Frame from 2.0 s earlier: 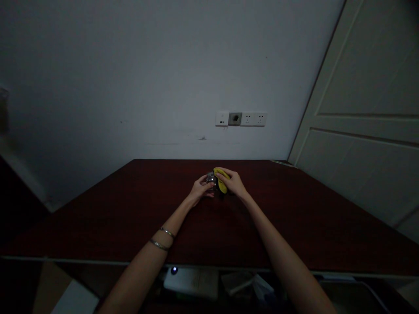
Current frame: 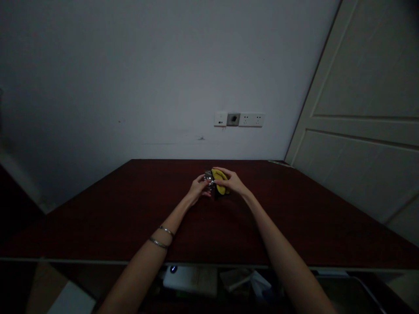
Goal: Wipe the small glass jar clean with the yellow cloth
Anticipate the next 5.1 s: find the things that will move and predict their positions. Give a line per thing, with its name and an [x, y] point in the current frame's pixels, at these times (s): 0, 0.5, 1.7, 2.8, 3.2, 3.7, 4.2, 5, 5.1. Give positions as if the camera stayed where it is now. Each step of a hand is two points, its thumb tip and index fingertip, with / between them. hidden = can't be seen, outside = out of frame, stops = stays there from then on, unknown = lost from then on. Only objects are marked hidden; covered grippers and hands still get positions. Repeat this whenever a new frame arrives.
left hand: [211, 179]/[209, 175] [212, 180]/[213, 179] [217, 188]/[213, 175] [215, 184]/[212, 174] [215, 185]/[212, 175] [216, 186]/[214, 178] [218, 189]/[215, 179] stops
right hand: [216, 182]/[214, 168] [213, 185]/[214, 165] [216, 174]/[217, 166] [219, 173]/[221, 167] [222, 172]/[222, 166] [218, 174]/[215, 169] [217, 173]/[214, 168] [217, 179]/[212, 174] [217, 180]/[212, 175]

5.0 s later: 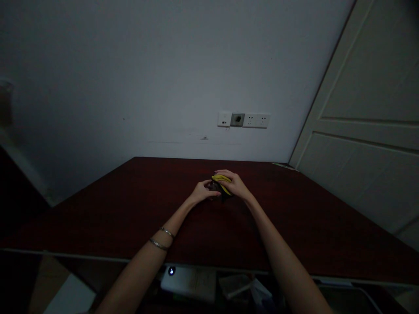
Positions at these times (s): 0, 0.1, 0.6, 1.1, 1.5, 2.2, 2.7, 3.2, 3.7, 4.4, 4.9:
left hand: [220, 194]/[217, 182] [220, 193]/[217, 183] [220, 194]/[217, 183] [221, 193]/[218, 183] [218, 188]/[216, 182] [220, 189]/[219, 184] [214, 180]/[216, 186] [216, 187]/[215, 177] [218, 194]/[215, 176] stops
right hand: [219, 181]/[215, 176] [219, 182]/[214, 176] [218, 179]/[215, 173] [222, 174]/[220, 170] [221, 178]/[218, 171] [222, 173]/[220, 169] [216, 188]/[217, 166] [219, 179]/[222, 166] [220, 174]/[217, 171] stops

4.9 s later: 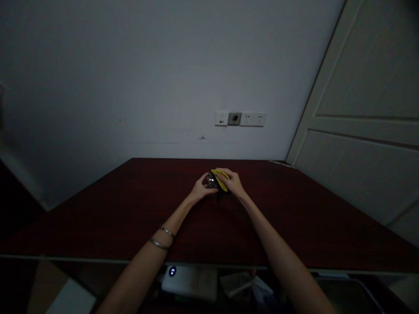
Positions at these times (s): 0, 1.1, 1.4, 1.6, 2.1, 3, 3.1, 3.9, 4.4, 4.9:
left hand: [218, 190]/[211, 174] [219, 194]/[214, 178] [214, 185]/[212, 178] [210, 180]/[210, 178] [209, 180]/[212, 181] [216, 188]/[213, 175] [217, 190]/[213, 175] [216, 192]/[212, 173] [216, 196]/[214, 175] [217, 198]/[216, 176]
right hand: [217, 176]/[215, 171] [217, 177]/[215, 173] [222, 172]/[220, 168] [219, 174]/[216, 168] [210, 190]/[210, 169] [220, 171]/[219, 167] [221, 171]/[219, 168] [214, 177]/[212, 172] stops

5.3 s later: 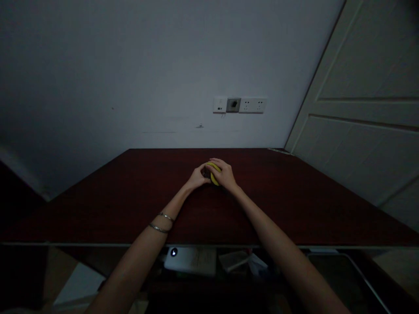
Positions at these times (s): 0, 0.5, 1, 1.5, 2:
small glass jar: [206, 173] [205, 173] [211, 170] [212, 169] [215, 169]
yellow cloth: [214, 173] [212, 172] [220, 168] [220, 168] [224, 166]
left hand: [214, 181]/[213, 164] [214, 181]/[213, 165] [216, 177]/[213, 166] [215, 174]/[213, 167] [213, 170]/[215, 169]
right hand: [210, 167]/[207, 163] [208, 170]/[205, 166] [216, 160]/[214, 158] [217, 158]/[215, 157] [222, 155]/[220, 155]

